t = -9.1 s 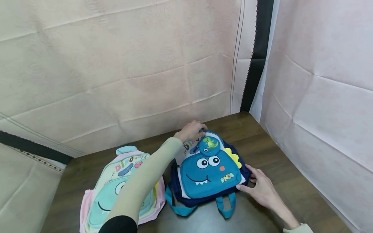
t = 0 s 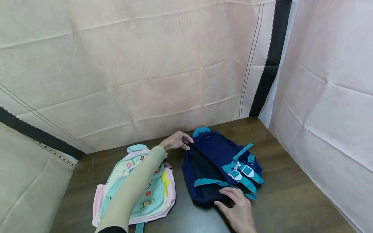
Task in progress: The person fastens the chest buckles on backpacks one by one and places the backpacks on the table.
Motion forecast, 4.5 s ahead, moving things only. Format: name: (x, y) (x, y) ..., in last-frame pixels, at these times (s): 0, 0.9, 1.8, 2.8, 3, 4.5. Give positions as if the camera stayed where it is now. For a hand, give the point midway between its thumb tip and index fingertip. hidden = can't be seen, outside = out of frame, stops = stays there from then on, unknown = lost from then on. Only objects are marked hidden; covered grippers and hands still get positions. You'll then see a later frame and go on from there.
navy and teal dinosaur backpack: (220, 168) (218, 167) (213, 164) stops
left hand: (190, 147) (188, 145) (203, 148) (220, 170) (219, 170) (216, 166)
right hand: (215, 197) (232, 183) (232, 163) (224, 165) stops

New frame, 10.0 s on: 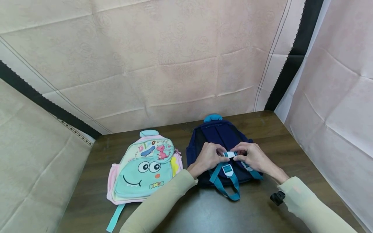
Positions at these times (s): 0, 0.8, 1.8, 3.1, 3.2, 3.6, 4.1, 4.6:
left hand: (226, 157) (225, 159) (219, 162) (195, 152) (191, 150) (181, 145) (171, 137) (166, 138)
right hand: (232, 155) (228, 158) (223, 160) (190, 187) (187, 189) (182, 188) (178, 188) (174, 187)

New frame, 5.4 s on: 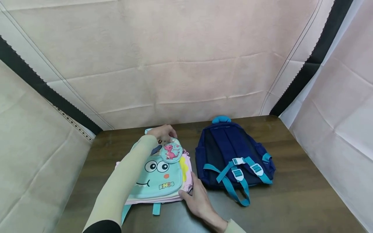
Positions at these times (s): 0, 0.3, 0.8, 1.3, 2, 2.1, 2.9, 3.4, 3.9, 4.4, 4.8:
pink and mint dinosaur backpack: (154, 170) (154, 169) (154, 170) (153, 172) (153, 173) (153, 173) (155, 171) (156, 170) (158, 169) (162, 167) (164, 166)
left hand: (174, 141) (173, 141) (174, 141) (171, 142) (171, 140) (171, 140) (171, 135) (171, 133) (171, 130) (172, 126) (171, 123)
right hand: (184, 180) (184, 180) (185, 180) (186, 183) (184, 186) (184, 186) (188, 181) (190, 179) (191, 176) (193, 172) (194, 167)

